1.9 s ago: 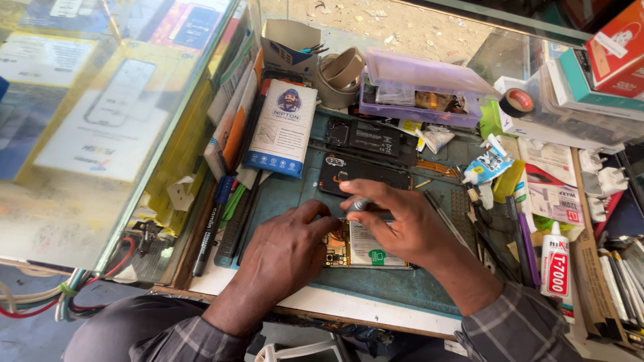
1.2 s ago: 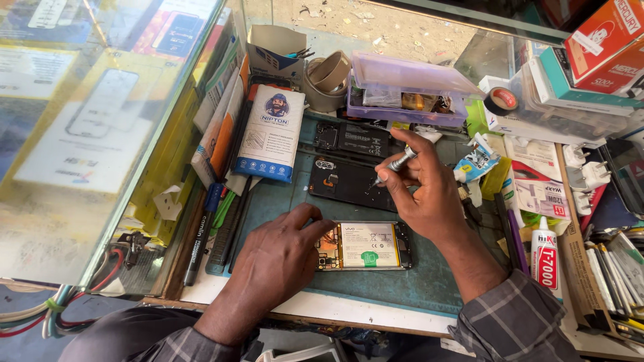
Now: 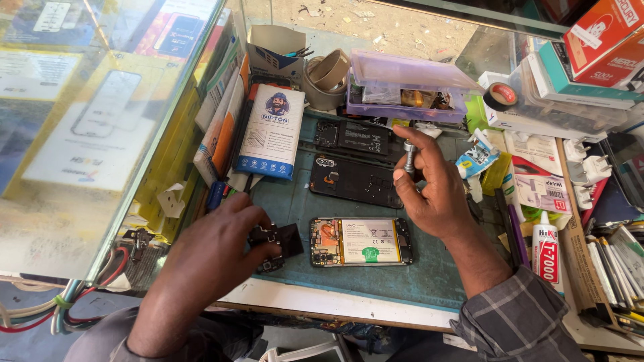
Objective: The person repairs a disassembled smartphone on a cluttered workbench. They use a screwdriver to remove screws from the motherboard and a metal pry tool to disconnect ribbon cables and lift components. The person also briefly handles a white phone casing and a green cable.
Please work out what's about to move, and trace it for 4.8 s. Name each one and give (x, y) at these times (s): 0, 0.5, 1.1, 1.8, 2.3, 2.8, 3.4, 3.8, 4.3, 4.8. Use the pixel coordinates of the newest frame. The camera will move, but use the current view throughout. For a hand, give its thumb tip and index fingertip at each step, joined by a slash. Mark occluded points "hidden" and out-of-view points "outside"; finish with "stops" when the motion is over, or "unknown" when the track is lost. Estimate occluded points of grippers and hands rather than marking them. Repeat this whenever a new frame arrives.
silver precision screwdriver: (410, 164) (405, 164) (374, 210) (369, 221) (369, 196) (369, 184) (372, 183) (364, 188) (362, 188) (368, 183)
black motherboard cover plate: (277, 244) (307, 232) (330, 230) (330, 243) (335, 242) stops
left hand: (276, 253)/(264, 227) (287, 229)/(279, 232) (313, 228)/(309, 232) (328, 277)/(322, 221) (326, 270)/(322, 219) (326, 275)/(325, 218) (320, 276)/(318, 210) (326, 274)/(322, 215) (319, 278)/(317, 214) (326, 261)/(318, 224)
right hand: (397, 172)/(401, 128) (391, 173)/(398, 131) (350, 228)/(341, 207) (347, 244)/(350, 229) (367, 202)/(354, 187) (361, 202)/(358, 158) (364, 199)/(367, 179) (361, 202)/(369, 176) (360, 201)/(367, 177) (366, 196)/(377, 169)

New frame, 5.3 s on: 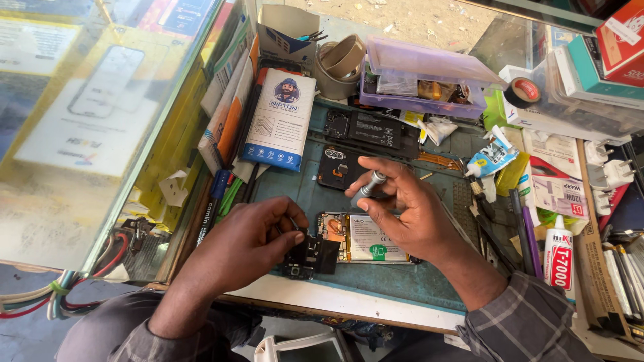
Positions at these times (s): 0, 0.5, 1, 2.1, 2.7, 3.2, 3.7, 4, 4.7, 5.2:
silver precision screwdriver: (366, 190) (366, 191) (363, 198) (363, 193) (365, 194) (367, 190) (368, 190) (375, 184) (387, 177) (387, 178)
black motherboard cover plate: (311, 256) (323, 266) (326, 273) (327, 272) (328, 273) (328, 273) (328, 273) (327, 273) (328, 234) (345, 236)
left hand: (301, 240)/(300, 229) (311, 246)/(327, 224) (314, 252)/(336, 215) (319, 251)/(337, 212) (317, 251)/(336, 215) (317, 250)/(336, 215) (318, 252)/(338, 216) (315, 253)/(336, 214) (310, 219)/(323, 210) (327, 227)/(326, 211)
right hand: (363, 207)/(361, 160) (362, 207)/(358, 164) (353, 216)/(354, 176) (353, 212)/(352, 163) (378, 201)/(350, 168) (358, 204)/(354, 156) (369, 204)/(363, 153) (375, 197)/(376, 144) (385, 188)/(391, 134) (384, 189)/(388, 138)

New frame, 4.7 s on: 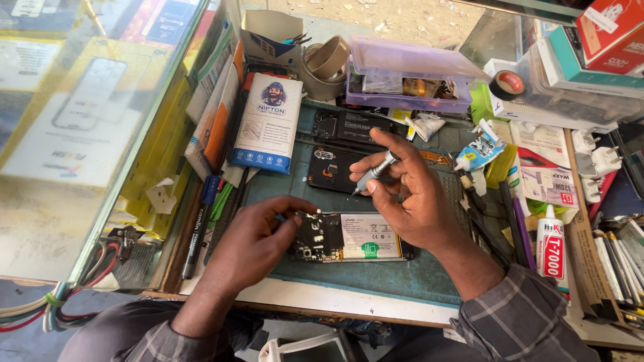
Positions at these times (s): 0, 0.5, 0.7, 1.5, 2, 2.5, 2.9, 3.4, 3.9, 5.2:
silver precision screwdriver: (372, 175) (372, 176) (372, 176) (373, 176) (373, 175) (360, 185) (355, 185) (354, 186) (354, 186) (343, 194)
black motherboard cover plate: (318, 234) (334, 235) (334, 237) (334, 236) (333, 237) (338, 235) (337, 235) stops
left hand: (298, 220)/(312, 211) (316, 227)/(315, 212) (321, 225)/(323, 213) (326, 241)/(322, 210) (324, 242)/(323, 212) (320, 241)/(327, 227) stops
right hand: (371, 185)/(374, 132) (371, 187)/(371, 136) (370, 187)/(371, 135) (372, 185)/(373, 133) (372, 185)/(375, 133) (358, 196)/(355, 146) (353, 199)/(346, 151) (352, 200)/(346, 151) (351, 200)/(345, 151) (338, 210)/(332, 167)

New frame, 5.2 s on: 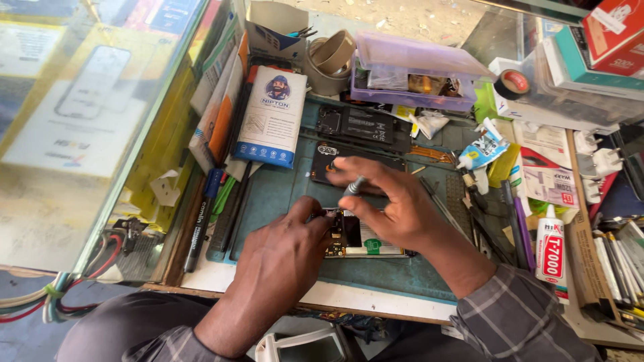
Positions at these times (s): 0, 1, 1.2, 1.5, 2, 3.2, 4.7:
left hand: (327, 239)/(332, 221) (331, 245)/(334, 222) (329, 244)/(330, 220) (322, 249)/(323, 216) (322, 249)/(323, 203) (326, 255)/(326, 219) (320, 242)/(332, 222)
right hand: (346, 206)/(342, 162) (351, 205)/(348, 156) (353, 204)/(352, 155) (357, 207)/(350, 162) (353, 207)/(350, 161) (353, 204)/(350, 157) (352, 199)/(356, 158)

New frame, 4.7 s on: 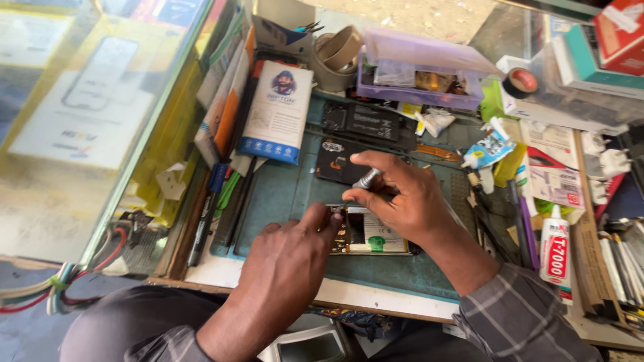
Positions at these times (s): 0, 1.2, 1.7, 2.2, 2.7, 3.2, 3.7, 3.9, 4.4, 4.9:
silver precision screwdriver: (363, 184) (393, 164) (442, 133) (413, 146) (416, 144) (420, 142) (414, 146) (414, 147) (415, 148) (378, 167)
right hand: (354, 197)/(358, 156) (384, 173)/(403, 122) (426, 139)/(433, 123) (402, 146)/(403, 143) (407, 143)/(406, 142) (409, 144)/(408, 138) (399, 153)/(406, 143) (397, 155)/(405, 146) (399, 154)/(407, 146) (374, 178)/(375, 149)

